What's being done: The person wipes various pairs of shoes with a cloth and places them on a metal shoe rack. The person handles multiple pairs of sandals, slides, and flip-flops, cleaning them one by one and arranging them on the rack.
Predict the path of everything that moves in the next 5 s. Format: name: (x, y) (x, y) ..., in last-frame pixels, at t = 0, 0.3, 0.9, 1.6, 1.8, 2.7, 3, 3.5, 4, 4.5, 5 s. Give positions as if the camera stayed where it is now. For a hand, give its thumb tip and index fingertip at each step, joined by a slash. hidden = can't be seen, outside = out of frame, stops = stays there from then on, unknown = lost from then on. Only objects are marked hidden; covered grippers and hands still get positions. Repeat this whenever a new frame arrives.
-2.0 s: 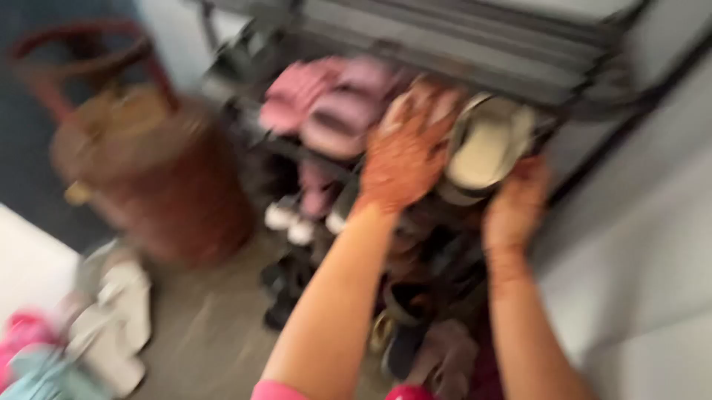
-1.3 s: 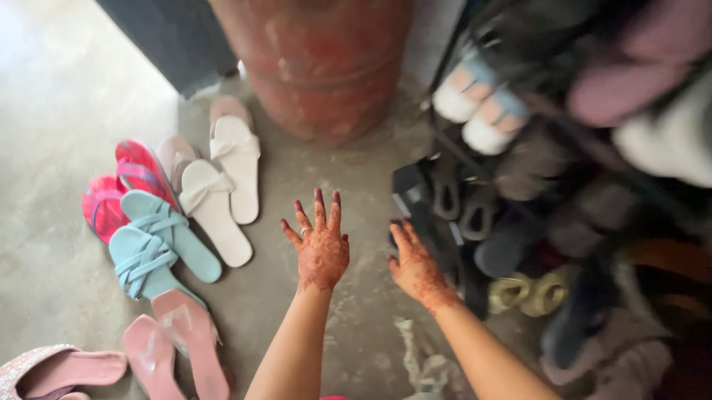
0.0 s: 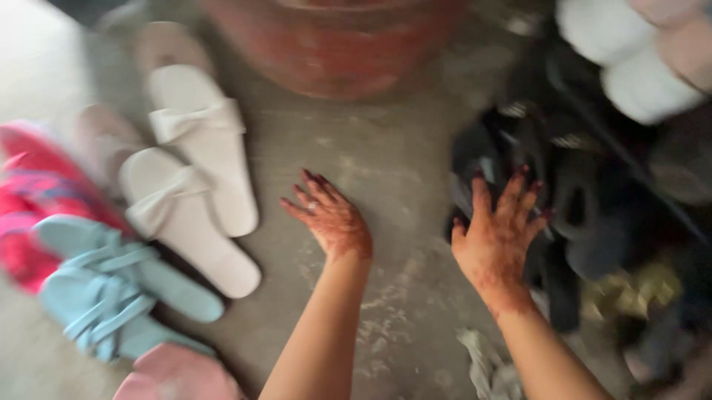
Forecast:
black heeled sandal with clear strap: (481, 167) (456, 183) (417, 216) (398, 309) (406, 292) (459, 298) (479, 299) (456, 295) (407, 288) (387, 287) (421, 268)
beige cloth with teal stripes: (487, 367) (487, 367) (487, 367) (532, 334) (466, 335) (542, 349) (485, 321) (449, 328) (403, 312) (513, 267) (415, 324)
left hand: (334, 203)/(313, 170) (427, 205)/(396, 177) (407, 266)/(396, 223) (425, 331)/(379, 296) (420, 328)/(380, 287) (437, 335)/(435, 308) (444, 339)/(450, 322) (388, 312)/(410, 303) (341, 318)/(381, 298) (373, 317)/(378, 292) (394, 313)/(396, 289)
right hand: (460, 226)/(482, 183) (443, 245)/(450, 208) (483, 297)/(490, 278) (571, 357)/(590, 344) (477, 351)/(485, 331) (591, 371)/(626, 366) (470, 364)/(481, 344) (455, 362)/(467, 340) (408, 346)/(413, 320) (524, 280)/(580, 253) (411, 355)/(421, 326)

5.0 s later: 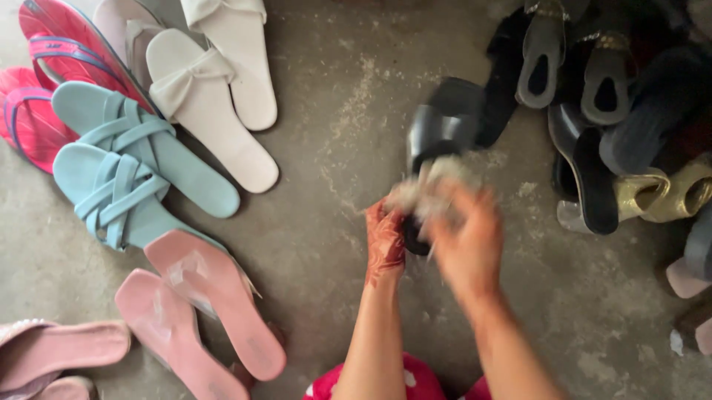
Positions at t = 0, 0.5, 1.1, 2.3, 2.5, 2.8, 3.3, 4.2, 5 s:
black heeled sandal with clear strap: (436, 153) (473, 166) (549, 221) (551, 245) (549, 245) (541, 237) (544, 252) (562, 240) (467, 279)
beige cloth with teal stripes: (434, 189) (472, 257) (574, 218) (502, 183) (501, 205) (471, 211) (485, 186) (553, 201) outside
left hand: (409, 203)/(409, 187) (404, 199)/(411, 188) (446, 218)/(444, 208) (456, 219)/(421, 178) (454, 215)/(419, 180) (446, 223)/(413, 188) (451, 218)/(417, 181) (453, 210)/(418, 204) (618, 204)/(572, 181)
right hand: (431, 217)/(442, 182) (521, 236)/(505, 224) (597, 209)/(605, 194) (493, 219)/(495, 197) (541, 211)/(519, 197) (506, 208)/(485, 203) (516, 190)/(505, 172) (563, 212)/(582, 196) outside

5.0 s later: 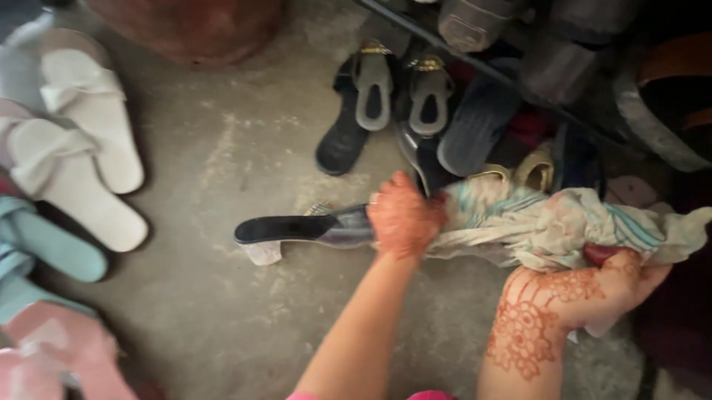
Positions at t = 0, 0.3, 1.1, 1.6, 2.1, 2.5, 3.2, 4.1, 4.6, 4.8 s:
black heeled sandal with clear strap: (423, 161) (441, 166) (319, 167) (219, 182) (246, 183) (261, 205) (304, 221) (280, 245) (272, 242) (298, 222)
beige cloth with teal stripes: (556, 228) (551, 232) (362, 214) (333, 216) (410, 173) (333, 232) (198, 273) (358, 196) (332, 212) (249, 240)
left hand: (442, 196)/(400, 183) (476, 193)/(427, 183) (293, 180)/(300, 168) (251, 198)/(255, 175) (216, 188)/(261, 162) (214, 201)/(274, 198) (219, 245)/(255, 238) (201, 231)/(247, 242) (195, 233)/(238, 245) (200, 228)/(234, 241)
right hand: (619, 239)/(651, 217) (586, 228)/(615, 210) (419, 198)/(418, 179) (359, 218)/(366, 182) (405, 189)/(419, 167) (353, 236)/(345, 227) (228, 310)/(218, 264) (359, 221)/(356, 201) (342, 225)/(334, 199) (280, 269)/(269, 249)

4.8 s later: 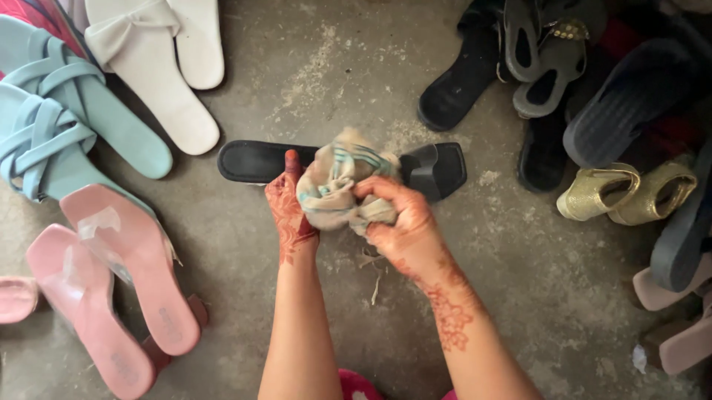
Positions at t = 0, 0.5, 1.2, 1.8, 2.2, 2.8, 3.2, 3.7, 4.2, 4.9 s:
black heeled sandal with clear strap: (409, 180) (374, 195) (366, 197) (329, 174) (297, 34) hidden outside (307, 33) (480, 38) (324, 36)
beige cloth with teal stripes: (345, 183) (397, 182) (500, 166) (393, 174) (506, 74) outside outside outside outside (497, 115)
left hand: (289, 155)/(315, 178) (290, 158)/(323, 182) (269, 156)/(297, 181) (248, 118)/(284, 151) outside/(211, 3) unknown
right hand: (369, 224)/(365, 199) (374, 215)/(378, 192) (481, 187)/(500, 165) (360, 188)/(375, 154) outside unknown

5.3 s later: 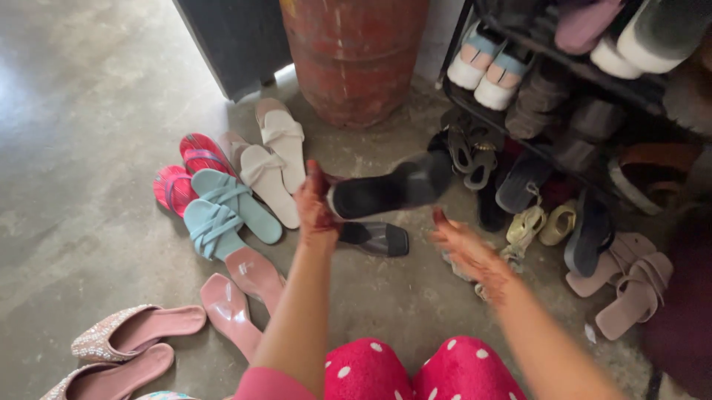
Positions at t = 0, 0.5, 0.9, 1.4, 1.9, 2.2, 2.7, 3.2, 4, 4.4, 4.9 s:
black heeled sandal with clear strap: (365, 236) (351, 231) (339, 170) outside outside hidden hidden outside outside outside outside
black heeled sandal with clear strap: (389, 191) (407, 200) (401, 167) outside hidden hidden hidden outside outside outside outside
left hand: (313, 166)/(333, 182) (335, 240)/(342, 217) (352, 190)/(323, 186) outside outside unknown
right hand: (442, 215)/(427, 223) (411, 203)/(409, 203) (409, 159)/(405, 158) outside unknown

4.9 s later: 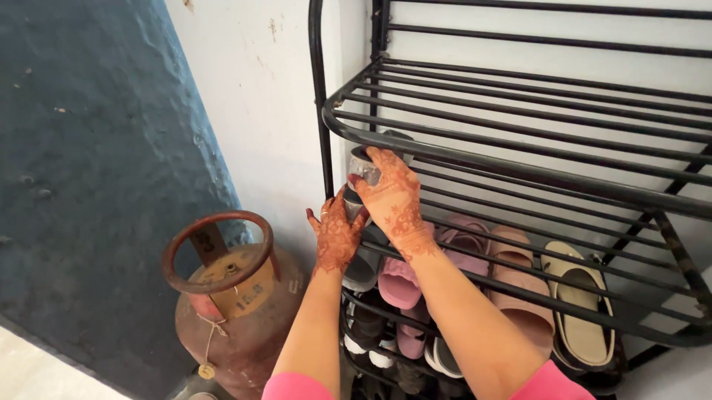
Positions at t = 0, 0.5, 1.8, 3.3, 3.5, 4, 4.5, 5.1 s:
left hand: (368, 212)/(344, 188) (368, 217)/(345, 189) outside outside outside outside outside outside
right hand: (353, 177)/(369, 149) (347, 192)/(369, 147) outside/(259, 386) outside outside outside outside outside

